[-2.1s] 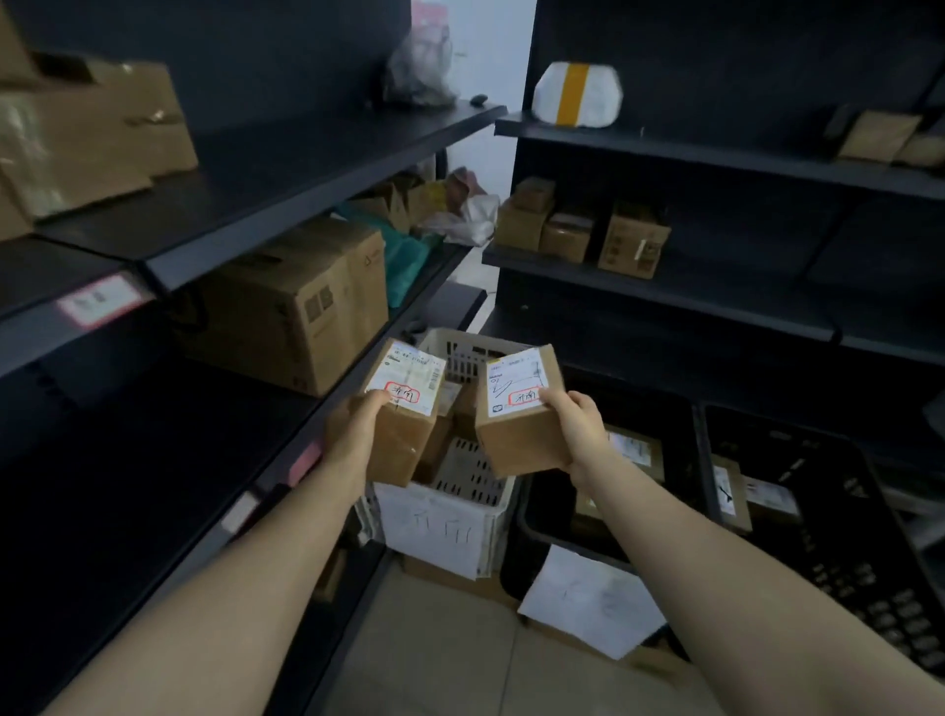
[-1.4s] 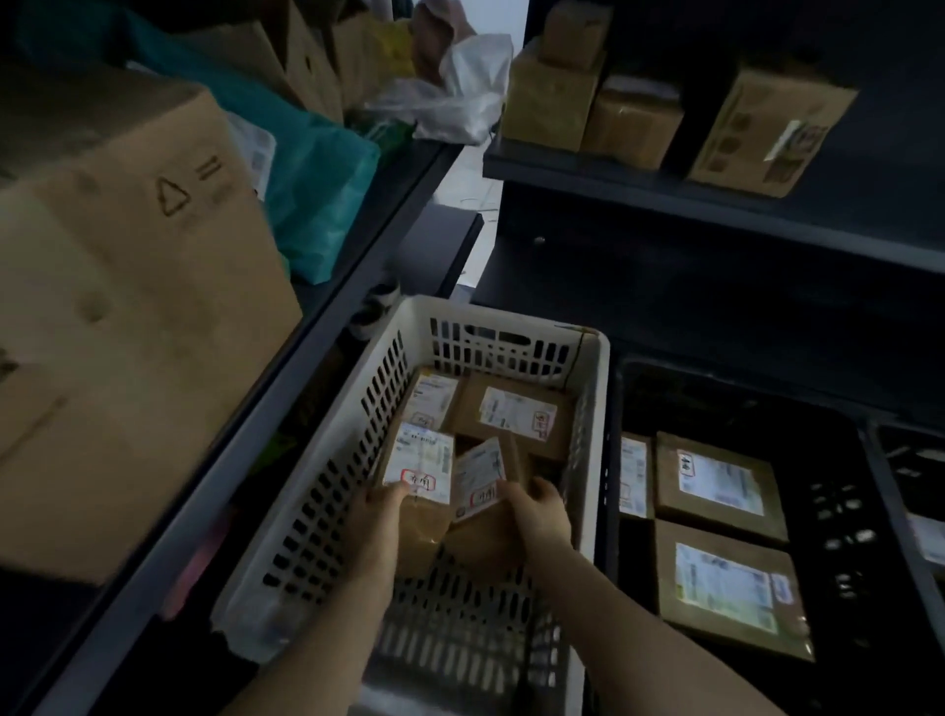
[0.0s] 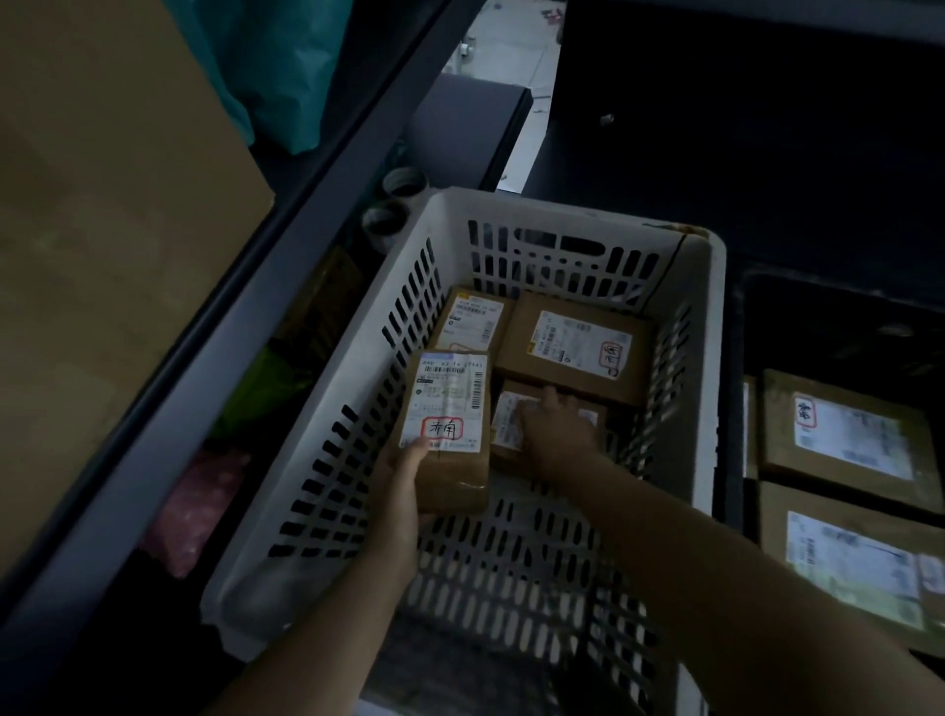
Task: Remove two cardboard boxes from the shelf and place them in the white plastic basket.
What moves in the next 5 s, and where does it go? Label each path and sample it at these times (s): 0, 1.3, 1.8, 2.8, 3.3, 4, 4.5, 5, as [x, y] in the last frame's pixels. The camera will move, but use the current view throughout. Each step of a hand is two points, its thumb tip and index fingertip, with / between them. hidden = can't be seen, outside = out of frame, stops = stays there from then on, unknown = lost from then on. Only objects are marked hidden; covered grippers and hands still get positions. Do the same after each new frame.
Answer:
small cardboard box with white label: [446, 425] [525, 505] [537, 566] hidden hidden hidden hidden hidden
left hand: [427, 436]/[430, 430] [508, 522]/[526, 526] [397, 521]/[394, 548] unknown
right hand: [521, 440]/[526, 408] [553, 474]/[550, 469] [512, 480]/[506, 449] unknown

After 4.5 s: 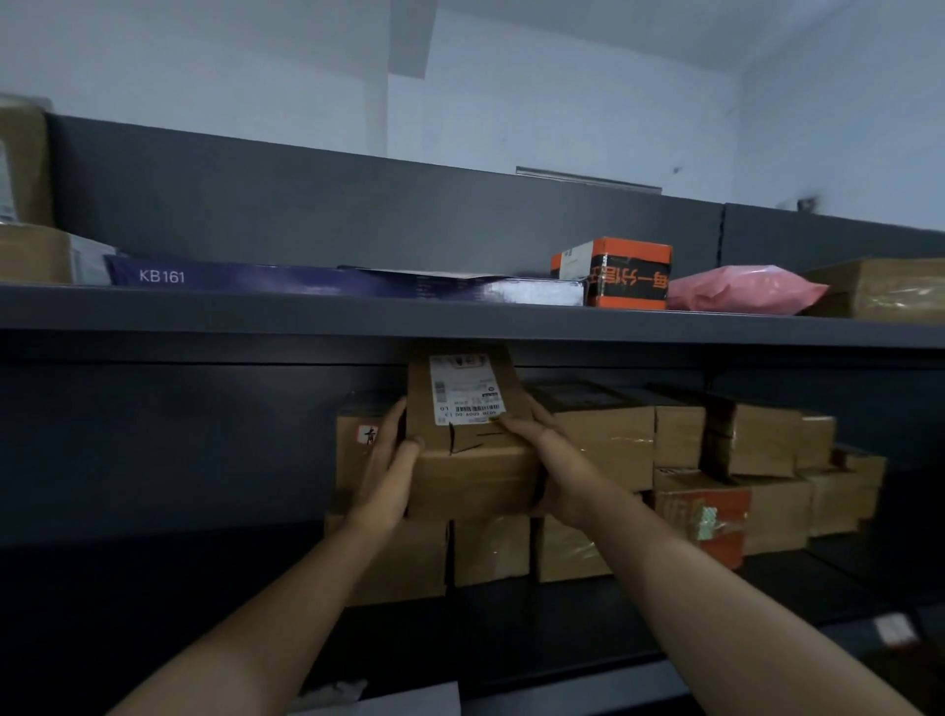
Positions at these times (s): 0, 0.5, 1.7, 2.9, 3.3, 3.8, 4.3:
large cardboard box with white label: [468, 435] [475, 448] [216, 568] [265, 490] [159, 522] outside outside
small narrow cardboard box with red-marked sticker: [359, 447] [379, 446] outside outside outside outside outside
left hand: [416, 430]/[415, 390] [387, 395]/[348, 410] outside [120, 515]/[179, 517] outside outside outside
right hand: [491, 419]/[506, 394] [524, 408]/[534, 429] [314, 495]/[309, 510] [327, 528]/[361, 512] [176, 537]/[299, 495] outside outside

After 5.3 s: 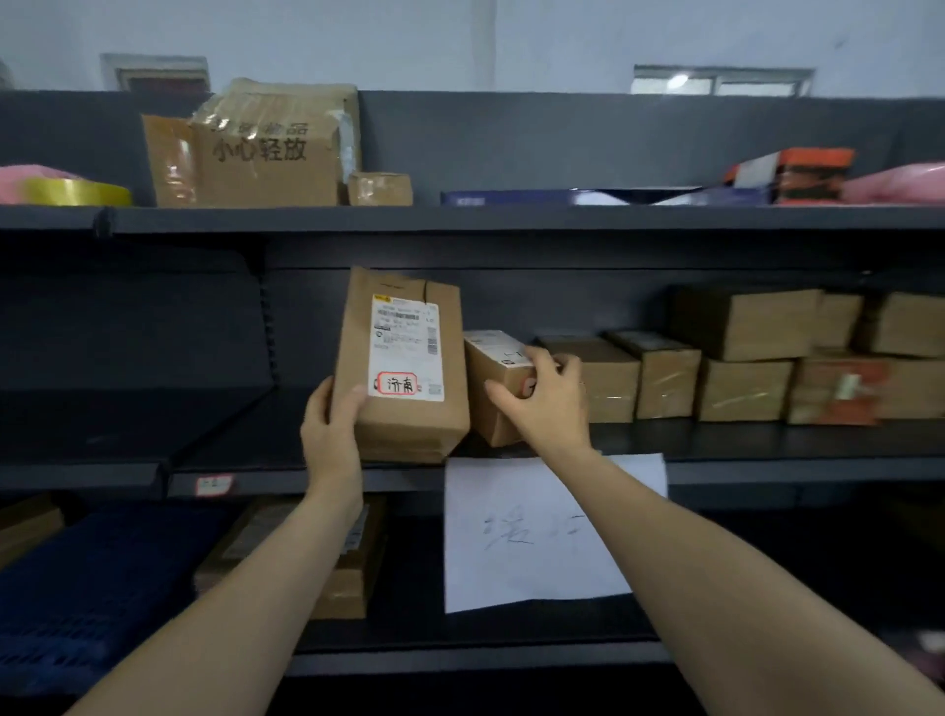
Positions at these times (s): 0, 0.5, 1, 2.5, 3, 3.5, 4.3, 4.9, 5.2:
large cardboard box with white label: [402, 365] outside outside outside outside outside outside outside outside
small narrow cardboard box with red-marked sticker: [499, 384] outside outside outside outside outside outside outside outside
left hand: [358, 387]/[340, 374] [906, 442]/[806, 408] outside outside outside outside outside outside outside
right hand: [490, 378]/[524, 347] outside outside outside outside outside outside outside outside

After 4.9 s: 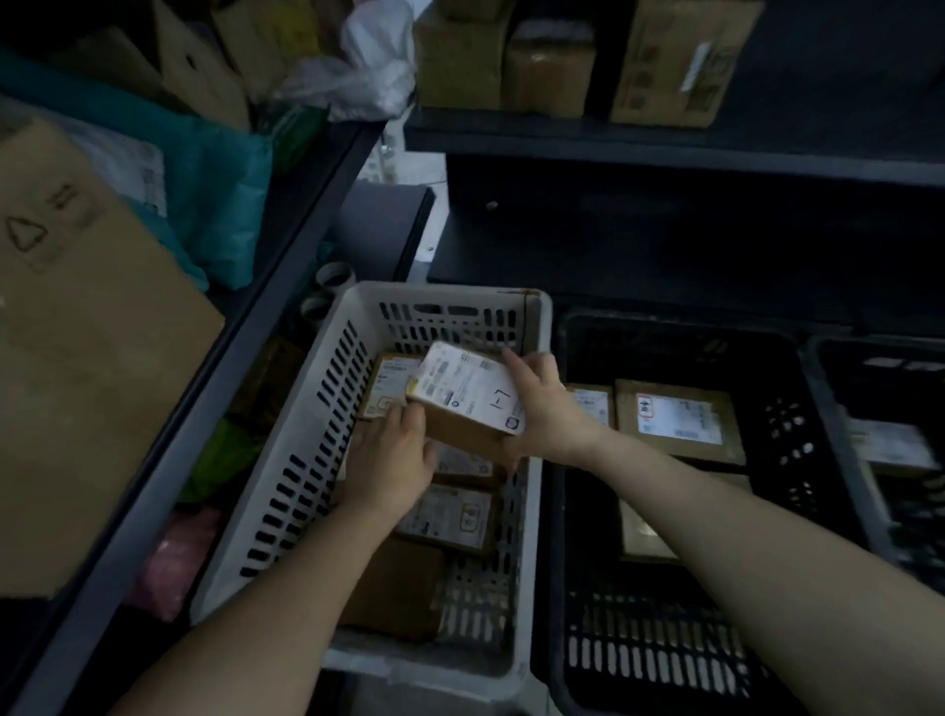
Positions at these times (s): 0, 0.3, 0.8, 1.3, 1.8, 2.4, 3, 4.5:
small narrow cardboard box with red-marked sticker: [470, 402] [621, 399] [659, 510] [607, 490] [579, 543] [584, 506] [751, 645] hidden
left hand: [432, 432]/[419, 426] [539, 409]/[526, 391] [622, 487]/[627, 449] [595, 501]/[598, 483] [600, 492]/[602, 478] [598, 494]/[597, 479] [507, 582]/[490, 521] unknown
right hand: [491, 449]/[506, 348] [645, 460]/[685, 362] [672, 535]/[689, 498] [585, 535]/[607, 461] [605, 538]/[578, 500] [593, 541]/[582, 483] [602, 486]/[567, 432] unknown

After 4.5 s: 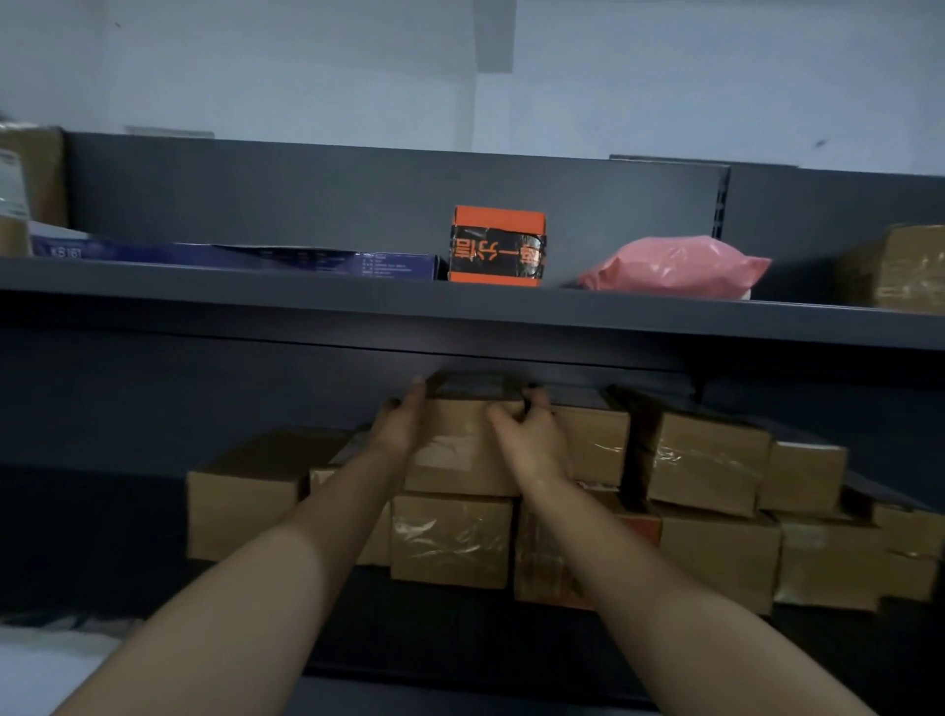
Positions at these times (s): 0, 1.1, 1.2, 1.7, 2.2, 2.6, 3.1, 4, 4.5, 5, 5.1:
large cardboard box marked 1-6: [464, 438] [384, 467] [385, 458] [435, 424] [435, 429] [422, 466] [575, 559] hidden hidden hidden hidden
medium cardboard box with white label: [591, 440] [591, 440] [591, 440] [577, 430] [564, 421] [577, 422] [841, 545] hidden hidden hidden hidden
left hand: [419, 371]/[408, 396] [327, 442]/[341, 436] [336, 428]/[359, 441] [400, 377]/[420, 405] [406, 391]/[410, 422] [389, 419]/[396, 458] [498, 555]/[499, 516] unknown
right hand: [488, 398]/[514, 389] [450, 428]/[454, 444] [467, 421]/[477, 433] [529, 402]/[594, 386] [528, 404]/[596, 404] [514, 474]/[619, 430] [758, 637]/outside unknown

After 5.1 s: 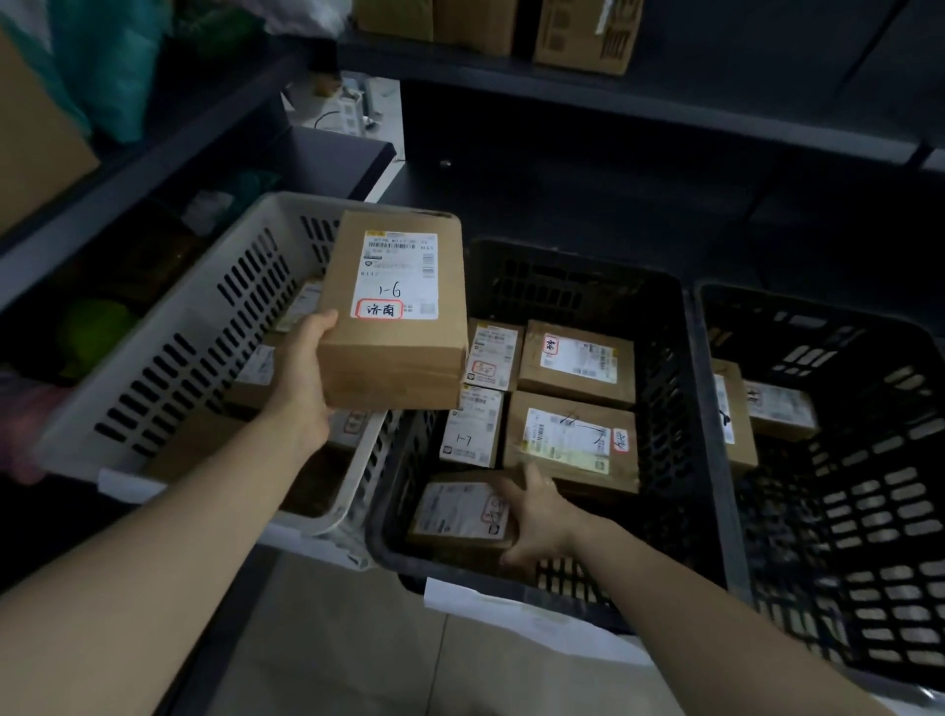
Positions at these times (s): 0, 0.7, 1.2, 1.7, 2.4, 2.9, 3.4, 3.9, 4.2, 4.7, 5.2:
small narrow cardboard box with red-marked sticker: [472, 427] [471, 423] [469, 423] [468, 424] [466, 427] [471, 422] [484, 402] [764, 316] [883, 445] [847, 473] [804, 438]
large cardboard box marked 1-6: [394, 310] [372, 294] [375, 287] [373, 286] [371, 303] [376, 302] [394, 291] [630, 272] [724, 316] [726, 304] [728, 295]
medium cardboard box with white label: [467, 520] [482, 544] stops
left hand: [336, 310]/[352, 313] [314, 297]/[333, 301] [315, 288]/[339, 290] [312, 289]/[337, 292] [309, 306]/[336, 307] [313, 302]/[334, 303] [330, 281]/[345, 286] [564, 257]/[576, 265] [669, 305]/[677, 316] [681, 305]/[693, 305] [680, 300]/[700, 299]
right hand: [498, 560]/[487, 473] [463, 437]/[478, 420] [437, 423]/[461, 386] [441, 417]/[461, 379] [433, 447]/[448, 396] [445, 430]/[461, 393] [466, 387]/[489, 371] [741, 340]/[794, 294] [854, 437]/[907, 421] [807, 455]/[845, 448] [757, 429]/[800, 440]

